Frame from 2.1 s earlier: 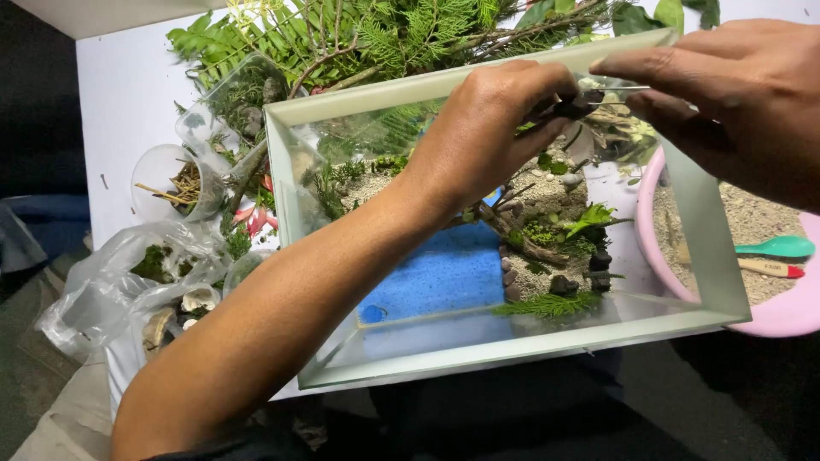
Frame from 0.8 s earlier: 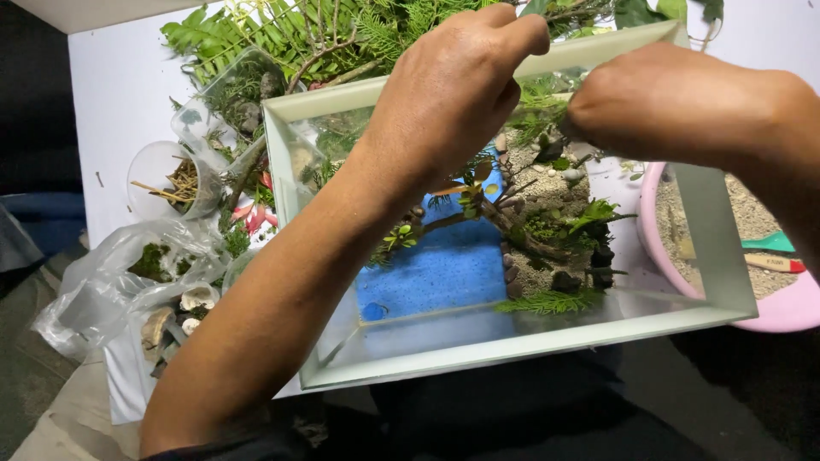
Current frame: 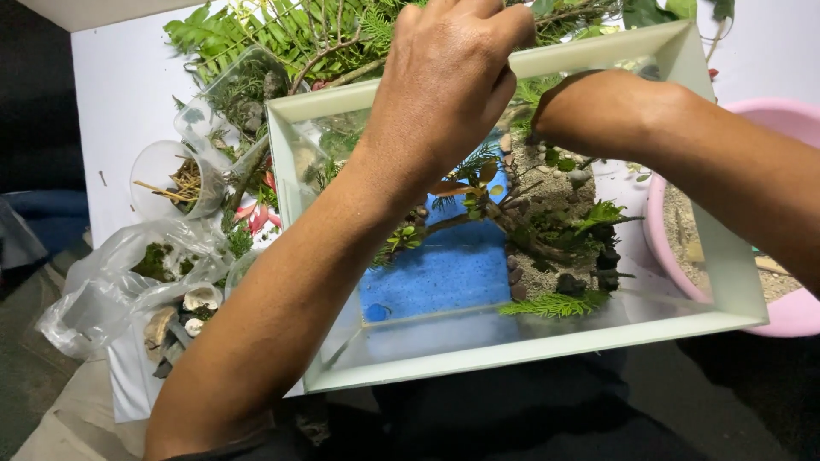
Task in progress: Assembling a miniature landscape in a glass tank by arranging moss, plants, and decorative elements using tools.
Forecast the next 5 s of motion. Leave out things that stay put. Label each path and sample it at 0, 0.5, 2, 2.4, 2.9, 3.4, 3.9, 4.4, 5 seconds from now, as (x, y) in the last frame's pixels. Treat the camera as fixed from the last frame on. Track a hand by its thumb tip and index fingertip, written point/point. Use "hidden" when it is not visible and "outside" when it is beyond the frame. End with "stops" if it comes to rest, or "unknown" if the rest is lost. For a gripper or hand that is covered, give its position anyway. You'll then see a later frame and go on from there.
left hand: (501, 67)/(505, 52) (500, 80)/(518, 62) (500, 85)/(516, 67) (530, 76)/(527, 80) (532, 177)/(520, 185) (547, 183)/(532, 194) (555, 176)/(534, 182) (540, 185)/(529, 191) (546, 180)/(527, 190)
right hand: (534, 140)/(551, 137) (558, 128)/(567, 139) (566, 129)/(571, 141) (560, 130)/(564, 142) (554, 126)/(561, 137) (552, 124)/(560, 136) (551, 121)/(556, 133) (565, 124)/(567, 140) (574, 118)/(570, 133)

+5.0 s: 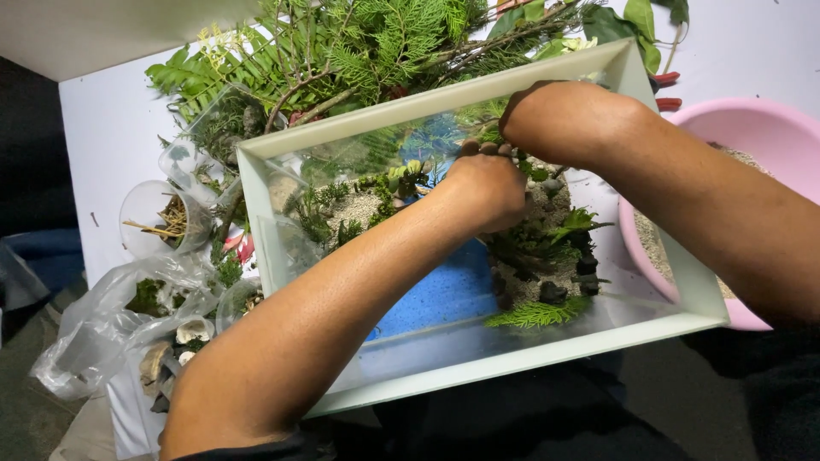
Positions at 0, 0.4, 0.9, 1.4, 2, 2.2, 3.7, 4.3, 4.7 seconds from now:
metal tweezers: hidden hidden hidden hidden hidden hidden (684, 68) (712, 93) (708, 82)
left hand: (520, 193)/(504, 203) (527, 198)/(505, 201) (518, 193)/(503, 197) (515, 182)/(500, 191) (522, 182)/(502, 185) (525, 190)/(501, 183) (412, 167)/(426, 136) (387, 189)/(398, 155) (362, 187)/(376, 154)
right hand: (540, 133)/(538, 147) (547, 135)/(549, 149) (527, 136)/(536, 157) (528, 137)/(533, 152) (531, 139)/(535, 150) (534, 138)/(537, 148) (698, 77)/(665, 46) (726, 111)/(694, 82) (729, 102)/(703, 62)

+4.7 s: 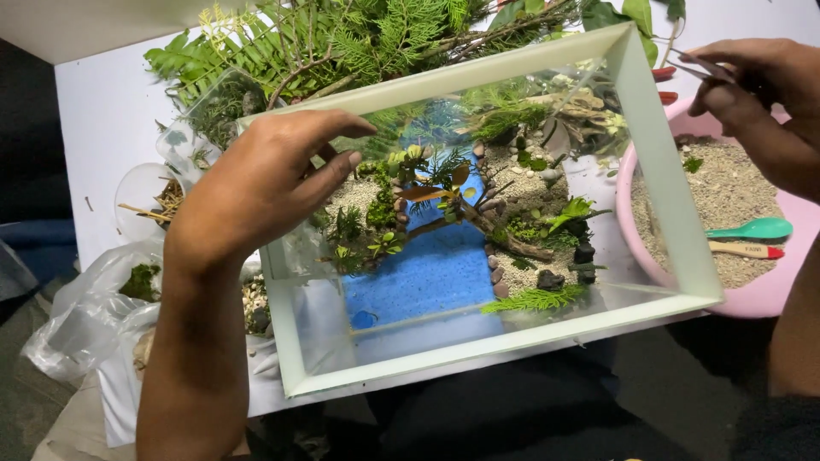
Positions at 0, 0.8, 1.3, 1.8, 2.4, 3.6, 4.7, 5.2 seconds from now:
metal tweezers: (698, 68) (717, 110) (690, 120) (683, 139) (680, 145) stops
left hand: (358, 163)/(372, 131) (332, 175)/(343, 149) (507, 158)/(502, 175) (539, 143)/(522, 140) (527, 124)/(515, 113) (520, 129)/(502, 118) (522, 135)/(507, 124) (521, 139)/(507, 131)
right hand: (718, 87)/(694, 48) (713, 130)/(719, 106) (688, 144)/(688, 116) (681, 156)/(679, 130) (680, 160)/(677, 135) (679, 165)/(673, 138) stops

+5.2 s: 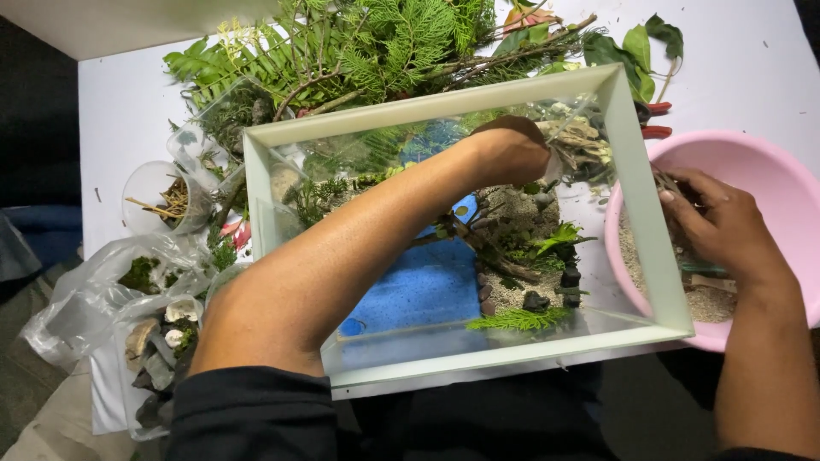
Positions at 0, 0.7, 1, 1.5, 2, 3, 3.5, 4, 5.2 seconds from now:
metal tweezers: (668, 182) (668, 184) (666, 183) (671, 181) (684, 165) hidden hidden hidden hidden
left hand: (518, 161)/(505, 153) (521, 147)/(514, 134) (516, 159)/(508, 147) (524, 126)/(483, 146) (273, 126)/(261, 125) (239, 368)/(229, 355) (266, 350)/(234, 349) (208, 346)/(200, 334) (254, 296)/(254, 286)
right hand: (665, 198)/(663, 173) (665, 200)/(663, 173) (665, 199)/(662, 173) (667, 195)/(664, 169) (683, 185)/(690, 172) (681, 199)/(676, 178) (680, 199)/(676, 176) (681, 207)/(672, 174) unknown

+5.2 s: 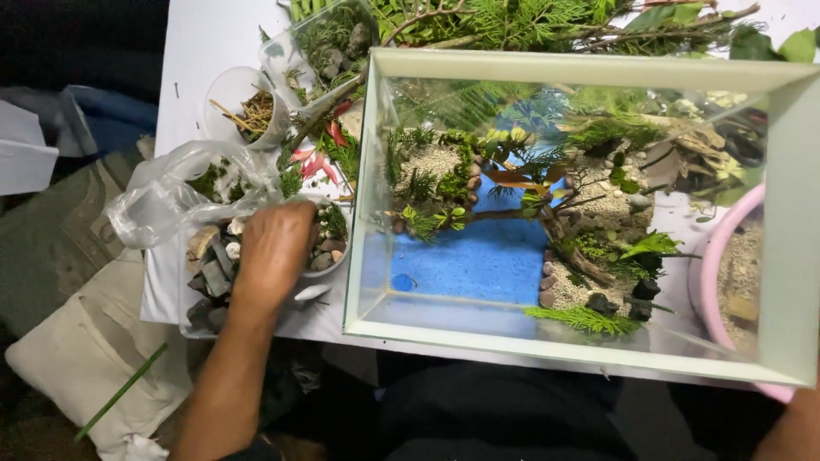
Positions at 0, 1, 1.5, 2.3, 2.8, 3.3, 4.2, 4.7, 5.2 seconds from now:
dark green conifer sprig: hidden hidden hidden (449, 37) outside outside outside outside outside
left hand: (309, 231)/(310, 222) (320, 239)/(320, 223) (378, 102)/(378, 109) (409, 60)/(420, 53) outside unknown

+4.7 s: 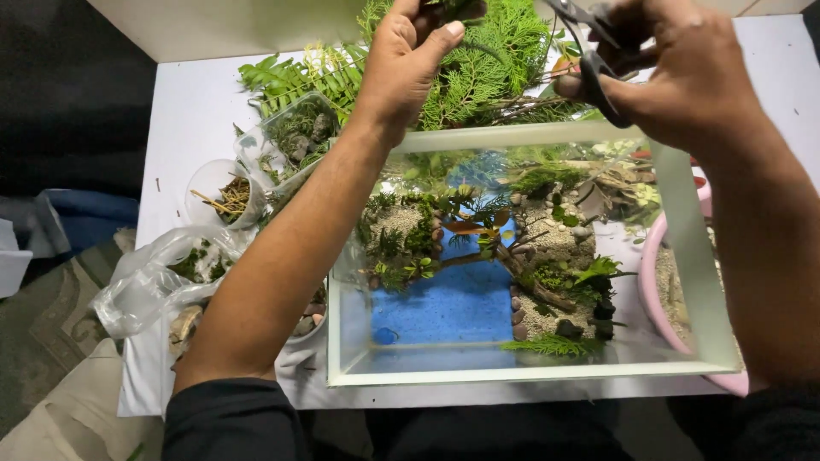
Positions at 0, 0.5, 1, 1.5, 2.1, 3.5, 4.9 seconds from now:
black-handled scissors: (577, 20) (532, 26) (529, 38) (535, 31) (533, 32) (562, 18) (547, 67)
dark green conifer sprig: (451, 12) (481, 21) (483, 27) (499, 33) (502, 36) (466, 6) (445, 30)
left hand: (460, 31)/outside (479, 52)/outside (484, 53)/(484, 1) (483, 58)/(475, 3) (495, 72)/(495, 16) (464, 25)/outside (434, 42)/outside
right hand: (557, 94)/(597, 36) (495, 55)/(515, 25) (503, 70)/(508, 36) (508, 66)/(528, 46) (501, 72)/(513, 36) (528, 62)/(567, 26) (590, 102)/(615, 67)

